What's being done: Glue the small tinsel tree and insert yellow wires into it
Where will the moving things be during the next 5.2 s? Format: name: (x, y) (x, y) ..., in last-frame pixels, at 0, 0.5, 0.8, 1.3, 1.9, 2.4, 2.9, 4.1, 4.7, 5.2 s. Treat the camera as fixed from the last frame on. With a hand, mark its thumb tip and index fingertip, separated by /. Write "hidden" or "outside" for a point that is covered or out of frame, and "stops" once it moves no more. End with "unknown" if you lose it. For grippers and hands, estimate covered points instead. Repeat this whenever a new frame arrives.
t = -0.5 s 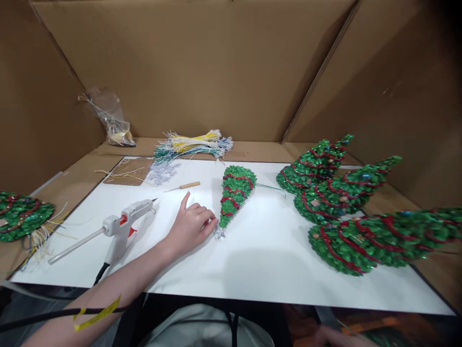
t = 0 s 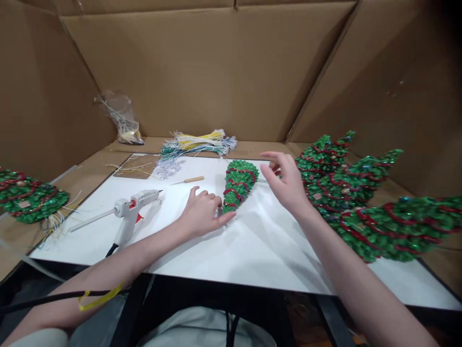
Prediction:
small green tinsel tree with red garland: (239, 183) (242, 185) (247, 190) (252, 195) stops
left hand: (235, 214)/(221, 212) (222, 213)/(217, 210) (219, 215)/(215, 210) (218, 217)/(215, 211) (219, 212)/(218, 215) stops
right hand: (262, 166)/(260, 157) (260, 165)/(260, 176) (261, 167)/(269, 183) (260, 173)/(256, 180) (259, 174)/(255, 181) (259, 173)/(254, 181) (259, 173)/(254, 182) (260, 172)/(258, 184) (261, 172)/(260, 187) (262, 172)/(264, 189)

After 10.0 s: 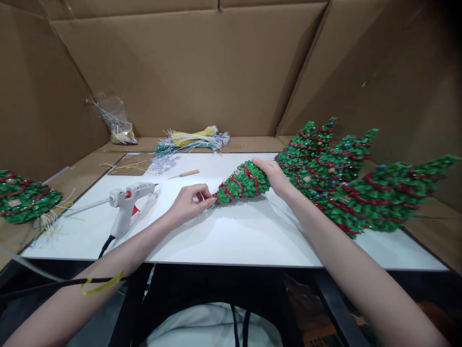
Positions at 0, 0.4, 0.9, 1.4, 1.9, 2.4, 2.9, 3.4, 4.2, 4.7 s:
left hand: (215, 199)/(211, 203) (215, 199)/(209, 204) (213, 199)/(210, 203) (212, 199)/(208, 203) (209, 198)/(209, 198) (210, 198)/(207, 199) (208, 196)/(208, 194) (209, 195)/(212, 191) stops
right hand: (251, 159)/(252, 172) (251, 159)/(253, 173) (251, 160)/(258, 174) stops

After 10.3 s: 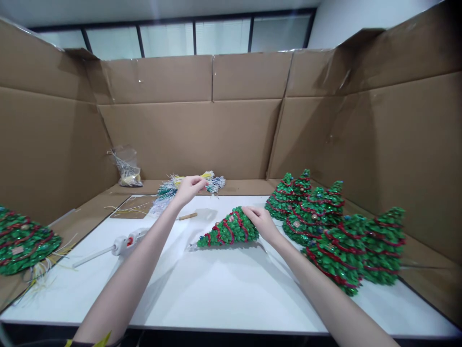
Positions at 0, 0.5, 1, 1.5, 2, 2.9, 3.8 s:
small bunch of yellow wires: hidden hidden hidden hidden (218, 182) (210, 206) (203, 208)
left hand: (206, 182)/(208, 187) (205, 187)/(202, 186) (199, 181)/(200, 178) (204, 179)/(204, 178) (217, 183)/(219, 181) (220, 209)/(222, 205) (215, 208)/(217, 204)
right hand: (243, 208)/(254, 219) (235, 187)/(238, 191) (219, 190)/(222, 193) (222, 188)/(225, 193) (238, 188)/(237, 191) (238, 202)/(238, 203) unknown

